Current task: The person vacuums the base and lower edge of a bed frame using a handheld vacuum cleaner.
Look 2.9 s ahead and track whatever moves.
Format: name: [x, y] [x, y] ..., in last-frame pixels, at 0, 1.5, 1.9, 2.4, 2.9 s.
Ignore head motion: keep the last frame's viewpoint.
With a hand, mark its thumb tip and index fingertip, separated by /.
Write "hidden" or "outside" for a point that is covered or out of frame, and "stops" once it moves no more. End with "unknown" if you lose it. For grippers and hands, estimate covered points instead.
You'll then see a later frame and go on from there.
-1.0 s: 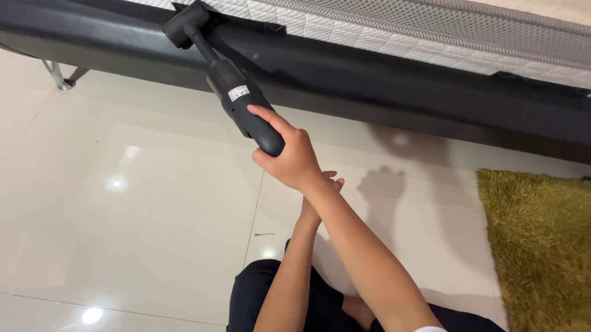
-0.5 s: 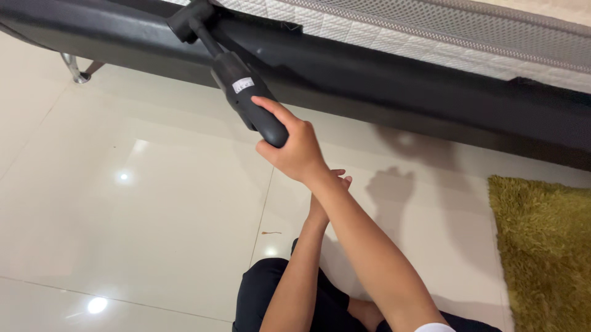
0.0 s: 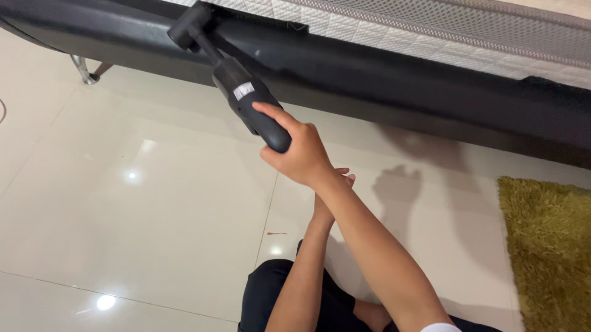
black handheld vacuum cleaner: [237, 82] [185, 46] [177, 45] [182, 50] [165, 42]
left hand: [354, 175]/[348, 176] [356, 175]/[355, 171] [357, 175]/[355, 173] [218, 143]/[231, 127] [201, 72]/[213, 76]
right hand: [267, 147]/[255, 103] [214, 113]/[202, 67] [204, 112]/[190, 65] [201, 89]/[210, 66] [225, 93]/[220, 79]

